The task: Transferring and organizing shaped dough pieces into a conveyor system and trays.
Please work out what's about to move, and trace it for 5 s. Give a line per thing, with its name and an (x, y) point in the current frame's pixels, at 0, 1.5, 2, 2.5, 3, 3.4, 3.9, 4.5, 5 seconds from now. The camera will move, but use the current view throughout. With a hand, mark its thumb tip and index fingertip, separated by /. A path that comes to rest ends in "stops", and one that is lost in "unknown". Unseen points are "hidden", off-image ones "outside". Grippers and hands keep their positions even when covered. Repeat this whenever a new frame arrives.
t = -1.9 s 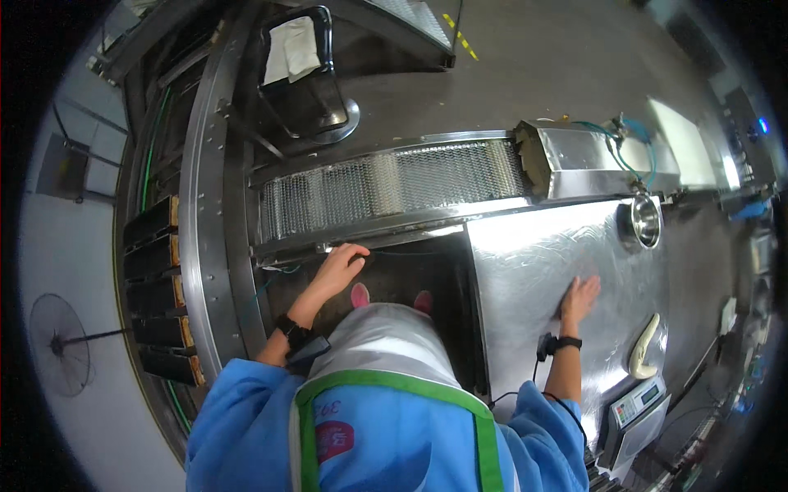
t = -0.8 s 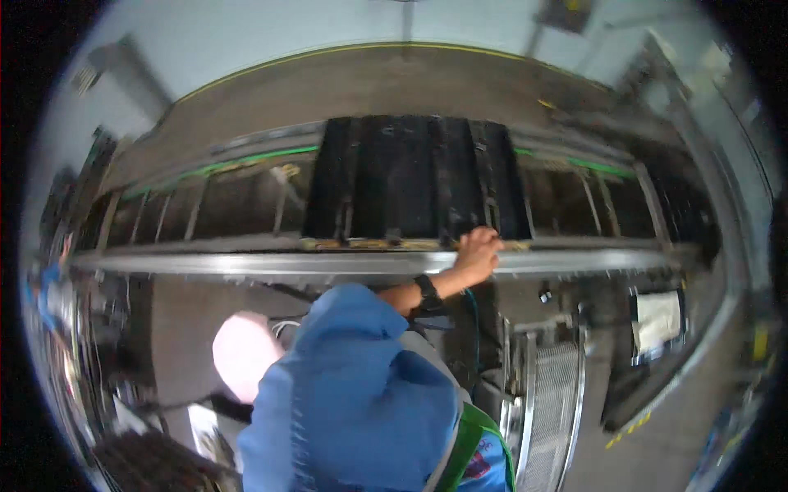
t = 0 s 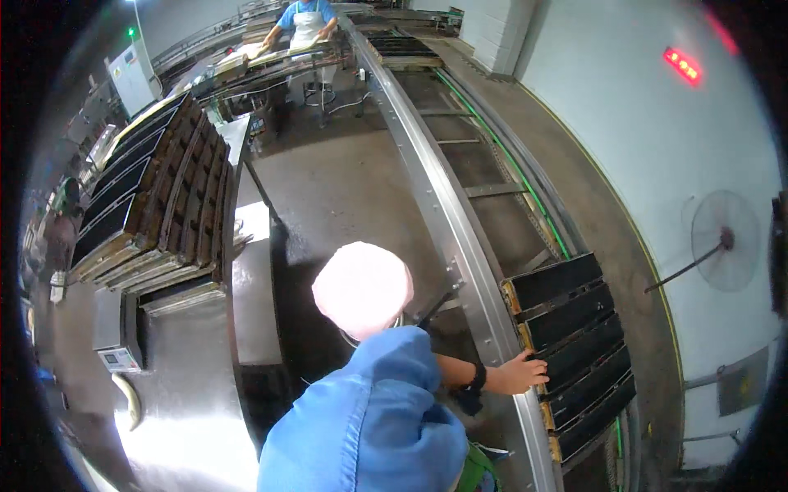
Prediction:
black multi-loaf baking pan: hidden outside outside outside outside outside outside outside (583, 466)
left hand: (528, 386)/(548, 379) (570, 455)/(568, 456) outside outside outside outside outside (554, 478)/(573, 470) (546, 441)/(567, 444)
right hand: (516, 468)/(529, 463) outside outside outside (203, 447)/(186, 442) (231, 453)/(213, 451) outside outside outside

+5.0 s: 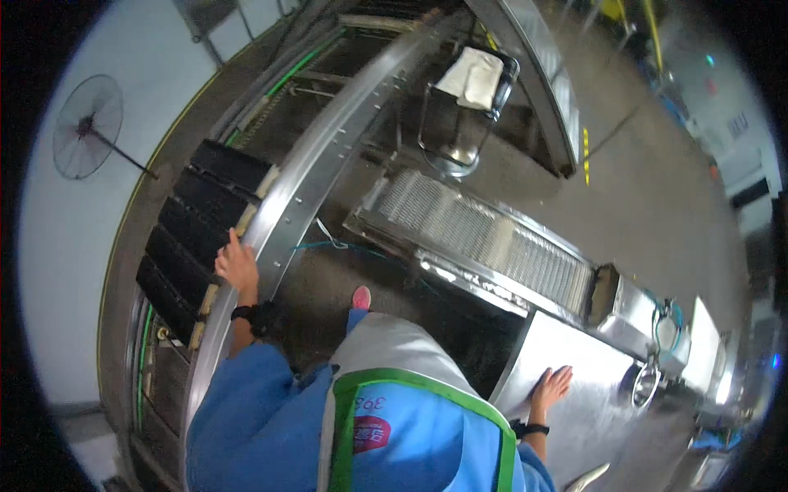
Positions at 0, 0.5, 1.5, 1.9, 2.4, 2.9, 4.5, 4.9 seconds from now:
black multi-loaf baking pan: (203, 236) (193, 269) (166, 293) hidden hidden hidden hidden hidden
black multi-loaf baking pan: (388, 12) (388, 12) (388, 12) (388, 12) (388, 12) (388, 12) (388, 12) (224, 150)
left hand: (247, 248)/(232, 231) (227, 281)/(211, 270) (277, 230)/(253, 209) (271, 229)/(251, 205) (264, 220)/(247, 200) (262, 212)/(247, 200) (360, 233)/(341, 203) (281, 210)/(262, 192)
right hand: (550, 371)/(568, 367) (550, 370)/(569, 366) (541, 373)/(560, 369) (543, 371)/(561, 367) (552, 406)/(569, 409) (523, 397)/(547, 397) (530, 383)/(552, 374) (542, 362)/(561, 353)

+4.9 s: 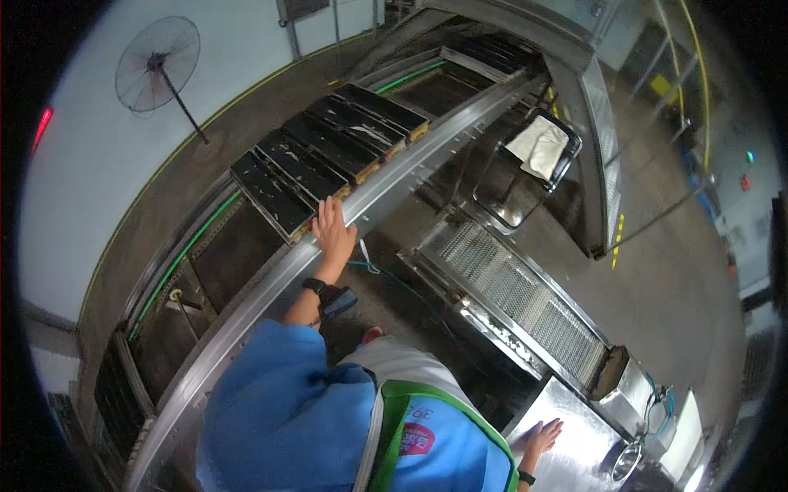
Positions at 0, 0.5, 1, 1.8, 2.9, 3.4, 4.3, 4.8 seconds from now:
black multi-loaf baking pan: (326, 154) (309, 170) (296, 182) (245, 222) (197, 264) hidden hidden hidden
left hand: (350, 225)/(336, 202) (350, 181)/(345, 176) (312, 201)/(304, 188) (294, 210)/(290, 199) (291, 235)/(285, 221) (314, 224)/(309, 205) (377, 237)/(380, 215) (419, 265)/(425, 243)
right hand: (539, 424)/(557, 420) (520, 422)/(543, 423) (511, 417)/(542, 420) (514, 420)/(548, 422) (528, 429)/(538, 425) (520, 423)/(535, 419) (532, 421)/(549, 419) (544, 456)/(559, 462)

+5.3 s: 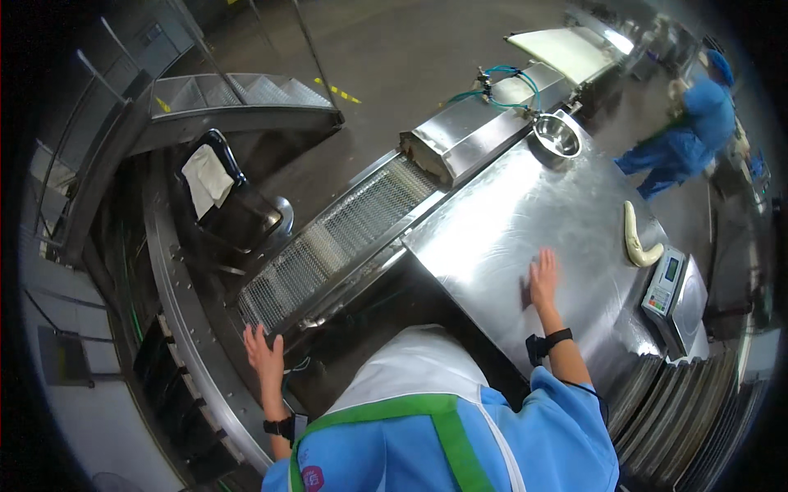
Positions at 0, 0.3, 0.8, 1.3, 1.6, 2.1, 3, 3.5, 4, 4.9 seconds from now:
left hand: (278, 340)/(260, 327) (281, 340)/(263, 325) (277, 366)/(259, 353) unknown
right hand: (528, 267)/(539, 251) (454, 285)/(455, 258) (472, 218)/(481, 194) (498, 183)/(511, 167) (524, 184)/(540, 174) (576, 243)/(593, 236) (488, 249)/(489, 201) (472, 277)/(473, 229) (512, 331)/(535, 281) (499, 281)/(523, 236)

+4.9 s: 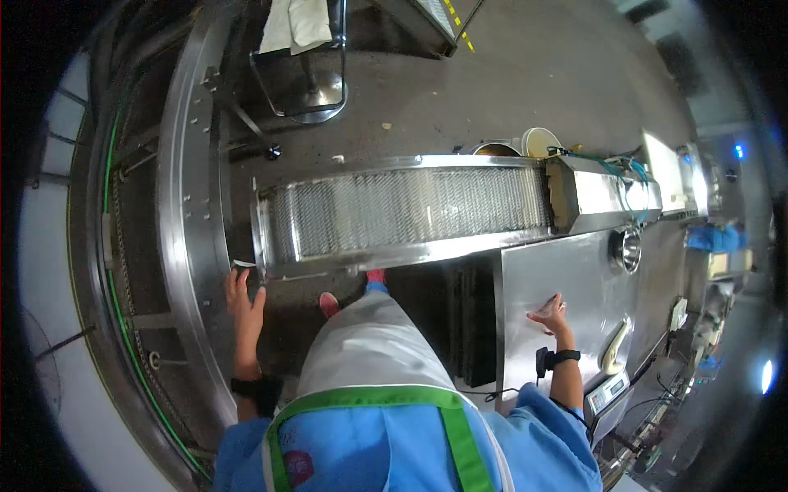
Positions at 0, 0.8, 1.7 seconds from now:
left hand: (261, 292)/(247, 274) (263, 265)/(249, 249) (230, 317)/(211, 300)
right hand: (526, 319)/(560, 294) (570, 277)/(592, 269) (530, 299)/(553, 268)

